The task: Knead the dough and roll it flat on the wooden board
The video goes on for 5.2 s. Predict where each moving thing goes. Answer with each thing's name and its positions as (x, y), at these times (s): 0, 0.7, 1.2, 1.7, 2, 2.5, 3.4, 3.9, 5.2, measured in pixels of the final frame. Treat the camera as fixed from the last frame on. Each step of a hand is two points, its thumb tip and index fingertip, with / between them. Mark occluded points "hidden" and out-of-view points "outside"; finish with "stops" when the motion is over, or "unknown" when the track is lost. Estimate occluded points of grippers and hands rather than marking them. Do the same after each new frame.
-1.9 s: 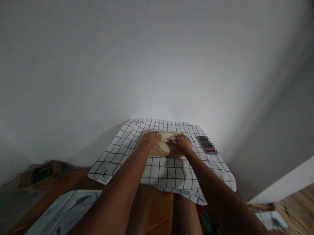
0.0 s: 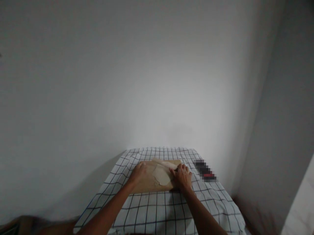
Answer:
wooden rolling pin: (168, 164) (173, 161) stops
flat sheet of dough: (162, 174) (166, 173) (152, 169) (158, 172) stops
left hand: (150, 167)/(152, 166) (164, 167)/(161, 164) (150, 158)/(151, 161) (162, 172)/(165, 166) (166, 172)/(168, 167) (167, 169)/(168, 162) (169, 187)/(167, 178) (169, 184)/(166, 173) (169, 189)/(167, 177)
right hand: (171, 169)/(178, 168) (176, 165)/(181, 168) stops

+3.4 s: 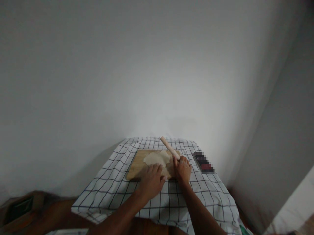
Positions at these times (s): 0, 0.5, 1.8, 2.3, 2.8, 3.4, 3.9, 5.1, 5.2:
left hand: (165, 177)/(163, 168) (165, 174)/(163, 163) (165, 179)/(164, 167) (167, 178)/(166, 168) (162, 167)/(164, 164) (163, 166)/(165, 166) (162, 166)/(167, 167) (158, 173)/(165, 171) (160, 173)/(165, 173)

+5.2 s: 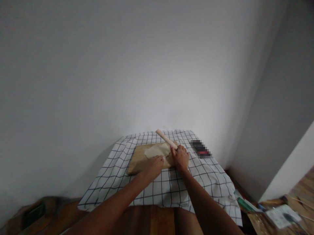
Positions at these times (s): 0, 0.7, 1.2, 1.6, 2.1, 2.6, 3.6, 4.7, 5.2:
left hand: (159, 163)/(164, 163) (161, 161)/(166, 157) (163, 159)/(166, 157) (163, 156)/(167, 155) (162, 156)/(167, 151) (164, 153)/(167, 149) (165, 155)/(168, 150) (164, 156)/(168, 151) (163, 155)/(167, 155)

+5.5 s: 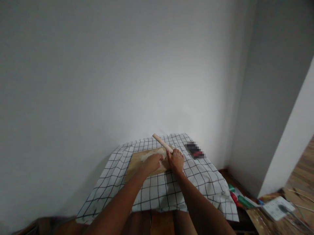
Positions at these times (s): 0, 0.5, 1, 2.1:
left hand: (157, 162)/(163, 161) (160, 158)/(164, 158) (157, 160)/(163, 156) (142, 147)/(142, 146)

